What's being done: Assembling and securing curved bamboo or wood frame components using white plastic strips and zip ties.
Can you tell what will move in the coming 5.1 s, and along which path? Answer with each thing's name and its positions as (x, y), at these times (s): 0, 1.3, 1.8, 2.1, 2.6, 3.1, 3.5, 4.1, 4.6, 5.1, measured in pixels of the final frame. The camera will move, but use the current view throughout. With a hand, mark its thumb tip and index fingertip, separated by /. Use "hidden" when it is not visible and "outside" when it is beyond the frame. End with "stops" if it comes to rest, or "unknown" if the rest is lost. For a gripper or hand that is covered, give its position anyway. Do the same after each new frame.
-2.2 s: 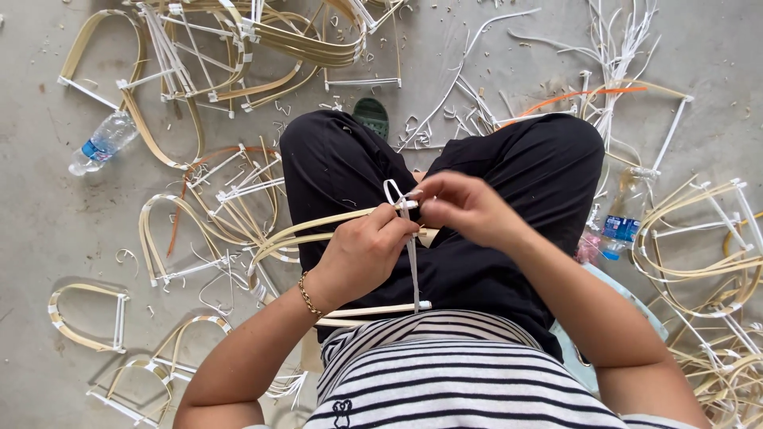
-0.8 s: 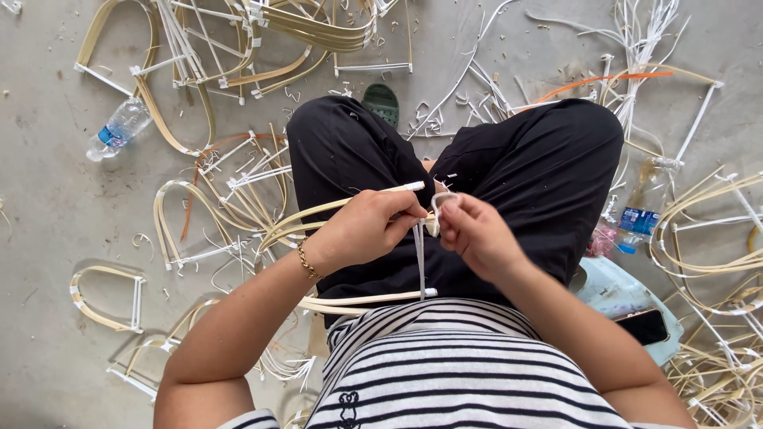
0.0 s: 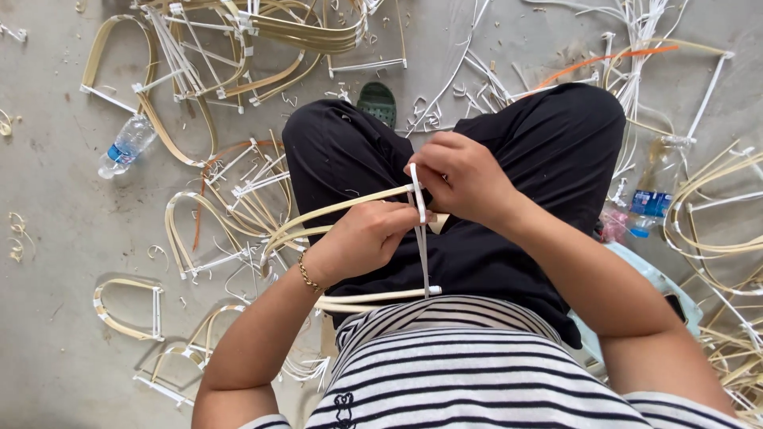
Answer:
U-shaped bamboo frame with white crossbars: (340, 244) (337, 243) (337, 248) (338, 245) (345, 242) (346, 242) (346, 245) (351, 247) stops
white plastic binding strip: (416, 188) (418, 227) (392, 192) (421, 190) (444, 220) (431, 185) (437, 194) (426, 204) (431, 203) (427, 222)
left hand: (406, 228)/(429, 221) (417, 222)/(411, 217) (415, 234)/(406, 233) (413, 230)/(405, 230) (416, 208)/(408, 206) (430, 211)/(419, 208) (428, 213)/(416, 212) (425, 219)/(413, 212) (422, 219)/(419, 213) (417, 224)/(432, 215)
right hand: (412, 174)/(415, 169) (432, 262)/(418, 247) (435, 227)/(421, 229) (425, 199)/(413, 200) (458, 226)/(453, 210) (441, 173)/(435, 170) (441, 204)/(441, 195) (426, 222)/(427, 203) (431, 196)/(426, 186) (434, 220)/(423, 200)

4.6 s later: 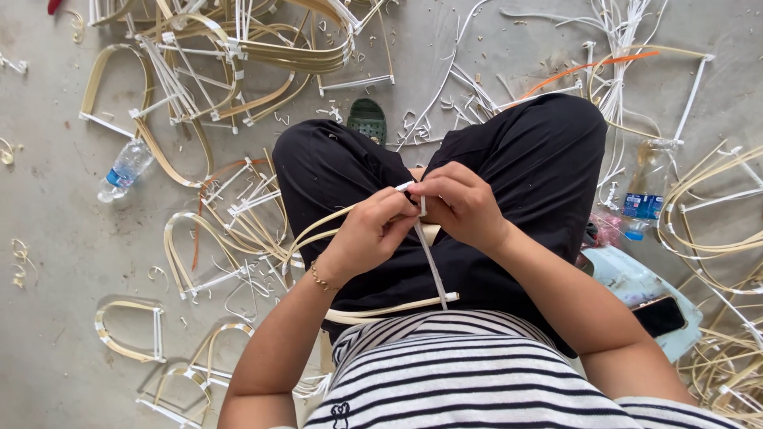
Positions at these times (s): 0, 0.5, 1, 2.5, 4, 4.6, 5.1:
U-shaped bamboo frame with white crossbars: (346, 253) (350, 251) (351, 252) (385, 258) (393, 241) (426, 145) (439, 156)
white plastic binding strip: (422, 204) (419, 223) (421, 205) hidden hidden hidden hidden
green-handled scissors: hidden hidden hidden (525, 235) (515, 267) (570, 247) hidden
left hand: (414, 221)/(410, 215) (409, 226)/(423, 216) (408, 228)/(420, 218) (363, 182)/(376, 161) (433, 226)/(439, 211) (356, 76)/(355, 63) (370, 105)/(368, 88)
right hand: (422, 197)/(416, 187) (426, 221)/(413, 202) (429, 196)/(432, 191) (514, 239)/(519, 240) (516, 282)/(486, 280) (577, 204)/(593, 189) (526, 136)/(517, 114)

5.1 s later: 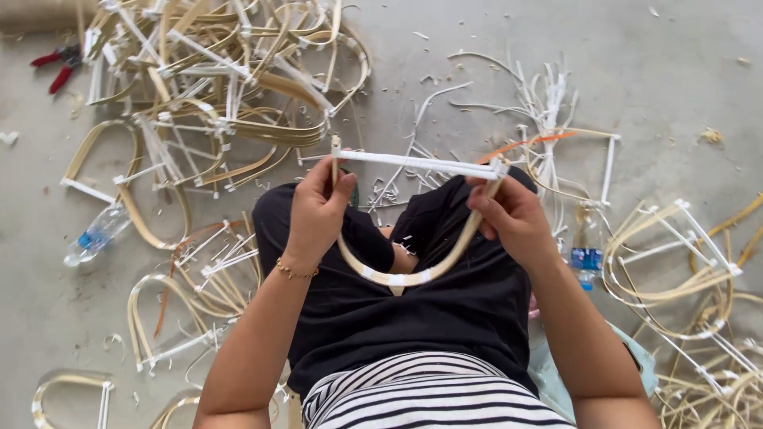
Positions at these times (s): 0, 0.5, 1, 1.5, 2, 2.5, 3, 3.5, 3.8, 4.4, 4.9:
U-shaped bamboo frame with white crossbars: (411, 217) (419, 219) (423, 193) (374, 245) (378, 275) (380, 279) (404, 270) (370, 254) (302, 206) (321, 239) (361, 281)
green-handled scissors: hidden hidden hidden hidden hidden hidden (588, 261) (517, 274) (510, 287) (513, 295) hidden
red-handled pruning shears: (486, 268) (486, 268) (486, 268) (486, 268) (486, 268) (486, 268) (486, 268) (486, 268) (486, 268) (484, 263) (504, 260)
left hand: (353, 176)/(351, 163) (355, 190)/(357, 170) (358, 194)/(365, 182) (345, 182)/(353, 157) (429, 293)/(445, 273) (449, 303)/(449, 290) (443, 294)/(450, 282) (351, 178)/(360, 162) (321, 174)/(326, 159) (359, 212)/(373, 210) (422, 232)/(433, 230)
right hand: (480, 200)/(471, 183) (481, 221)/(483, 202) (490, 229)/(504, 208) (508, 226)/(474, 213) (453, 256)/(465, 282) (455, 304)/(471, 324) (443, 297)/(446, 324) (491, 289)/(497, 288) (476, 292)/(491, 290) (490, 282)/(495, 282) (525, 280)/(536, 252)

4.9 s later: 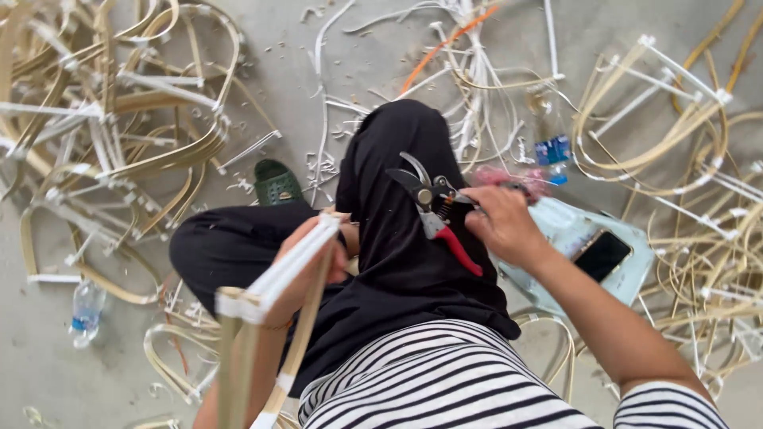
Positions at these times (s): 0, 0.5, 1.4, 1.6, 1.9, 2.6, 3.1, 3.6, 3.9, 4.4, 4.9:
U-shaped bamboo frame with white crossbars: (274, 322) (324, 376) (361, 376) (358, 358) (336, 368) (279, 226) (351, 244) (230, 175) hidden hidden hidden
red-handled pruning shears: (439, 212) (453, 239) (416, 281) (409, 270) (425, 235) hidden hidden hidden hidden hidden hidden
U-shaped bamboo frame with splayed ends: hidden hidden hidden hidden hidden hidden hidden hidden hidden (260, 273) (193, 305)
left hand: (324, 236)/(341, 221) (346, 255)/(366, 234) (371, 262)/(385, 260) (366, 255)/(380, 254) (349, 252)/(365, 241) (161, 214)/(126, 181) (221, 271)/(178, 250) (164, 212)/(176, 205) (122, 215)/(121, 223) (285, 301)/(282, 309) (223, 332)/(233, 322)
right hand: (469, 224)/(472, 188) (470, 297)/(454, 261) (447, 319)/(421, 252) (434, 301)/(418, 254) (442, 257)/(434, 234) (496, 160)/(495, 150) (371, 216)/(362, 203) (373, 206)/(359, 176) (376, 194)/(365, 179) (346, 211)/(340, 200) (348, 213)/(341, 205)

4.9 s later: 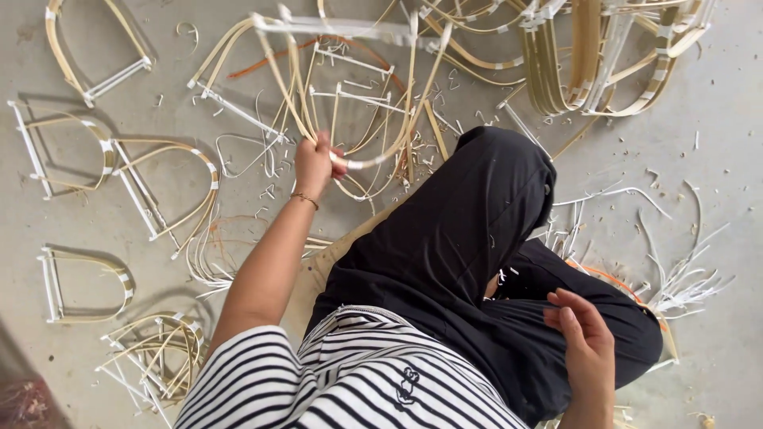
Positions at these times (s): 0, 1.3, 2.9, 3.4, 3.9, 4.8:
U-shaped bamboo frame with splayed ends: (352, 89) (527, 249) (515, 242) (475, 272) (517, 285) (488, 258)
U-shaped bamboo frame with white center binding: (364, 131) (364, 131) (364, 131) (364, 131) (364, 131) (339, 119)
left hand: (327, 135)/(334, 138) (602, 135)/(617, 113) (553, 370)/(533, 343) (482, 383)/(487, 373) (446, 255)/(455, 247) (329, 180)/(329, 183)
right hand: (566, 310)/(561, 292) (526, 345)/(530, 315) (563, 397)/(566, 386) unknown

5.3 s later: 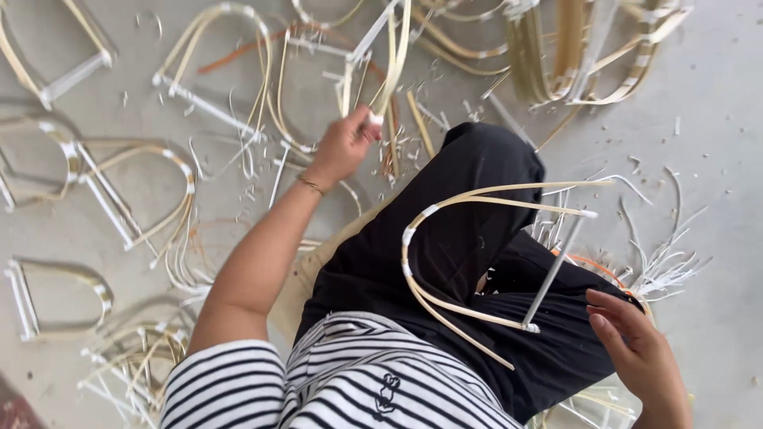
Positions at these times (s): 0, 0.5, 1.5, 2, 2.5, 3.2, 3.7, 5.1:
green-handled scissors: hidden hidden hidden (477, 362) (558, 393) (621, 386) (597, 377) (617, 418)
U-shaped bamboo frame with white center binding: (381, 66) (729, 134) (685, 206) (681, 214) (720, 252) (734, 327) (712, 330) (711, 321)
left hand: (376, 131)/(378, 121) (620, 90)/(689, 155) (728, 196)/(706, 231) (726, 209)/(700, 236) (726, 262)/(716, 269) (748, 330)/(745, 331) (699, 330)/(705, 334) (673, 335)/(686, 332)
right hand: (594, 320)/(592, 296) (604, 400)/(606, 375) (498, 357)/(499, 357) (481, 362)/(488, 362) (547, 391)/(549, 393) (650, 422)/(575, 354) (598, 380)/(565, 367) outside/(579, 413)

